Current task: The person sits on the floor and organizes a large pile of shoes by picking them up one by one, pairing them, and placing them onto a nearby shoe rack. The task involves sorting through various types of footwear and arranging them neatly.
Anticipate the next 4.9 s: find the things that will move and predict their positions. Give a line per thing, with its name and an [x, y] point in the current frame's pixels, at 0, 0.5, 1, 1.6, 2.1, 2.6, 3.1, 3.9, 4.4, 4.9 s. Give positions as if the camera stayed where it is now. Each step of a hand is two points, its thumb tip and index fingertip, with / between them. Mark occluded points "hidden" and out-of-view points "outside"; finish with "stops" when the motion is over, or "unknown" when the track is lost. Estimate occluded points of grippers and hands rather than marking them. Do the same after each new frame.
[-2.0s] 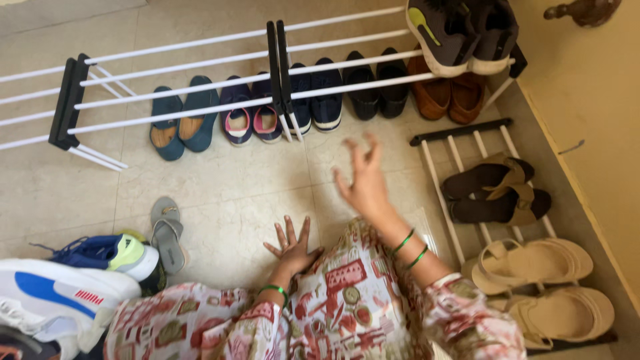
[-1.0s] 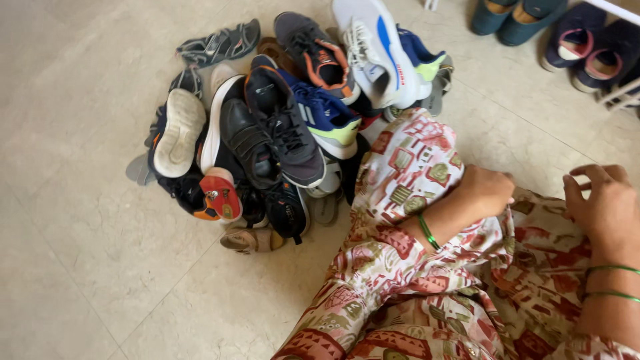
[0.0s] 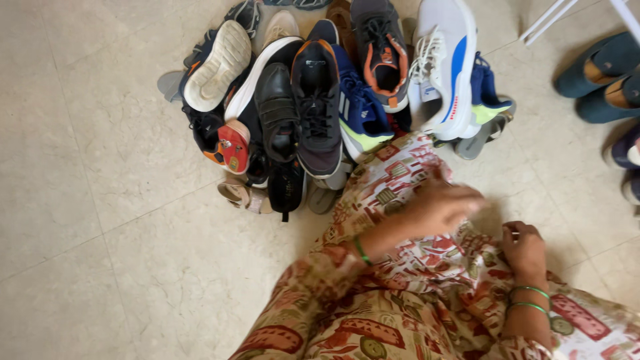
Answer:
dark grey sneaker with orange heel: [316, 108] [317, 92] [421, 78] [522, 189] [519, 182] [540, 189] [541, 192] [553, 191] [550, 201] [550, 201]
grey sneaker with coral collar: [381, 52] [381, 52] [381, 52] [381, 52] [381, 52] [381, 52] [381, 52] outside [317, 6] [317, 6]
white Puma sneaker with blue stripe: [445, 68] [445, 68] [445, 68] [445, 68] [445, 68] [445, 68] [445, 68] [445, 68] [450, 67] [451, 50]
left hand: [470, 208]/[490, 205] [344, 92]/[328, 80] [411, 114]/[425, 101] [494, 192]/[515, 194] [497, 209]/[510, 209] [500, 194]/[519, 188] [470, 132]/[485, 110] [327, 30]/[332, 2] [444, 121]/[420, 84] [430, 90]/[435, 70]
right hand: [505, 228]/[508, 224] [508, 224]/[509, 220] [516, 222]/[518, 220] [576, 227]/[569, 218] [493, 235]/[520, 223] [504, 221]/[527, 221] [511, 217]/[534, 208] [499, 217]/[510, 209] [475, 195]/[489, 182] [439, 196]/[483, 152]

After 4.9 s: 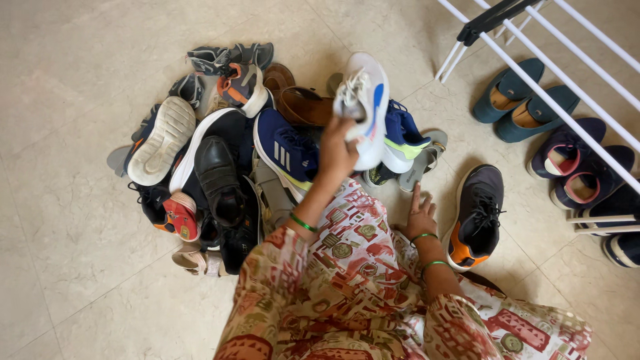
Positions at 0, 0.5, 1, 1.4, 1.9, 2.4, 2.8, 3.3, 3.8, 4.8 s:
white Puma sneaker with blue stripe: [361, 108] [277, 51] [264, 67] stops
blue Adidas sneaker with lime heel: [403, 137] [403, 137] [385, 129] [367, 99] [320, 61] [316, 57] stops
brown leather sandal: [304, 107] [304, 107] [304, 107] [304, 107] [304, 107] [301, 58] [308, 84] stops
blue Adidas sneaker with lime heel: [285, 150] [285, 150] [285, 150] [285, 150] [285, 150] [285, 150] [294, 157] [298, 143] [346, 99] [359, 110]
grey strap sandal: [272, 198] [272, 198] [272, 198] [272, 198] [272, 198] [272, 198] [272, 198] [272, 198] [272, 198] [277, 117]
left hand: [355, 139]/[355, 123] [282, 71]/[284, 53] [391, 155]/[402, 126] [383, 125]/[389, 111] [335, 99]/[325, 78] [313, 85]/[289, 44] [307, 181]/[320, 141] [283, 128]/[292, 119] [344, 123]/[352, 83] [270, 119]/[249, 104]

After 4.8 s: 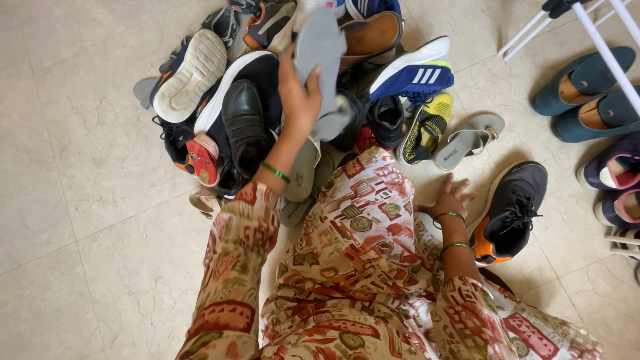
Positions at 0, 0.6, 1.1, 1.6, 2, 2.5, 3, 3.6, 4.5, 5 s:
grey strap sandal: [322, 70] [340, 85] stops
black leather strap shoe: [246, 128] [246, 123] [311, 103] [325, 126] stops
black sneaker with white sole: [240, 80] [240, 80] [240, 80] [240, 80] [238, 96] [219, 65] [359, 79] [363, 84] stops
navy sneaker with cream sole: [189, 76] [189, 76] [189, 76] [189, 76] [189, 76] [189, 76] [189, 76] [183, 77] [200, 65] [207, 70]
left hand: [314, 71]/[295, 50] [262, 118]/[222, 93] [306, 89]/[292, 75] [269, 114]/[246, 83] [230, 128]/[208, 105] [203, 111]/[198, 94] [342, 99]/[335, 78] [186, 119]/[157, 109] [207, 100]/[165, 79] [241, 118]/[218, 116]
right hand: [413, 210]/[453, 173] [412, 210]/[451, 173] [412, 209]/[450, 173] [420, 206]/[447, 177] [349, 137]/[350, 127] [292, 182]/[284, 161] [299, 180]/[297, 165] [290, 178]/[291, 171] stops

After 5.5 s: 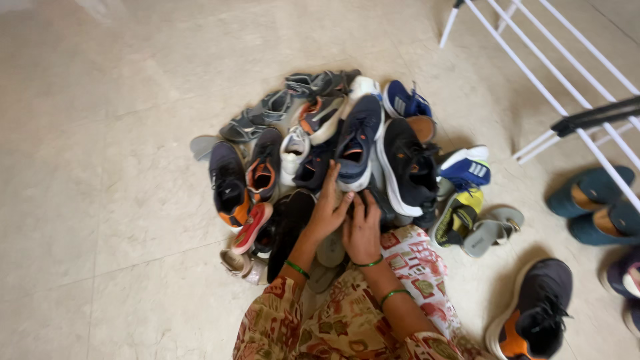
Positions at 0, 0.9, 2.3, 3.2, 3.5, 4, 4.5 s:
dark grey sneaker with orange heel: [533, 312] [533, 312] [567, 299] [593, 311] [595, 313] [580, 310] [617, 347]
dark grey sneaker with orange heel: [228, 184] [226, 183] [557, 236] [563, 271] [566, 274] [546, 273] [576, 304]
left hand: [353, 192]/[338, 163] [246, 215]/[235, 211] [497, 266]/[499, 251] [509, 305]/[521, 288] [509, 306]/[541, 285] [478, 267]/[480, 247] [489, 263]/[486, 255]
right hand: [348, 212]/[356, 190] [336, 220]/[334, 197] [524, 331]/[556, 316] [526, 331]/[550, 328] [529, 325]/[554, 328] [536, 287]/[538, 309] [578, 333]/[577, 353]

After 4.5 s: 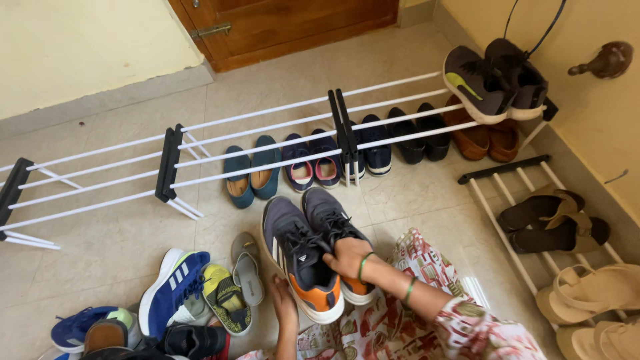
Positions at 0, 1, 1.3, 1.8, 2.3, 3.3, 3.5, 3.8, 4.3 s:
dark grey sneaker with orange heel: [337, 235] [432, 86] [446, 74] [449, 66] [450, 81] [450, 81] [450, 81] [440, 81] [440, 82]
dark grey sneaker with orange heel: [300, 258] [399, 106] [413, 91] [418, 87] [411, 89] [411, 89] [411, 89] [396, 91] [402, 96]
white rod shoe rack with black ends: [440, 104] [440, 104] [440, 104] [440, 104] [453, 86] [443, 94] [442, 94] [437, 98] [437, 98]
left hand: [279, 279]/[276, 273] [328, 283]/[306, 259] [328, 291]/[306, 266] [329, 286]/[306, 264] [332, 285]/[309, 262] stops
right hand: [325, 258]/[342, 258] [420, 99]/[434, 95] [437, 85]/[451, 80] [441, 80]/[459, 76] [360, 114]/[368, 112] [346, 122]/[349, 126] [351, 123]/[357, 115] [406, 90]/[417, 77] [434, 81]/[446, 73]

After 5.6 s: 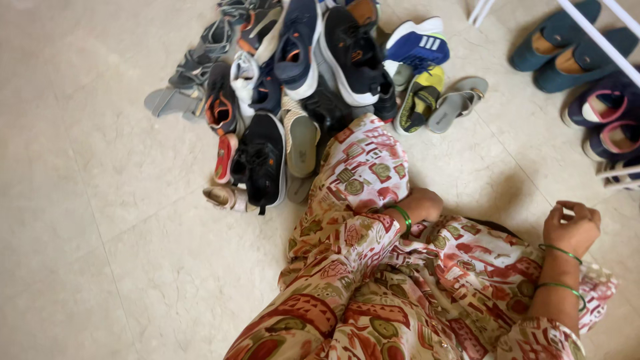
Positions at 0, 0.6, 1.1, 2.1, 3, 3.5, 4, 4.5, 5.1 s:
black sneaker with white sole: [352, 56] [352, 56] [352, 56] [352, 56] [352, 56] [352, 56] [352, 56] [345, 41] [500, 103]
black sneaker with white sole: [263, 160] [263, 160] [263, 160] [255, 158] [433, 127] [457, 155] [473, 162] [531, 166] [534, 168]
left hand: [433, 215]/[430, 211] [449, 192]/[454, 189] [409, 170]/[410, 167] [246, 176]/[248, 139] [391, 140]/[403, 114] [456, 160]/[467, 145] [455, 132]/[459, 106] [365, 84]/[361, 62] [457, 158]/[477, 148]
right hand: [562, 211]/[560, 207] [545, 207]/[542, 201] [527, 207]/[527, 204] [513, 200]/[512, 198] [509, 192]/[509, 188] [496, 188]/[507, 180] [455, 202]/[466, 190] [496, 192]/[511, 186] [498, 194]/[512, 186]

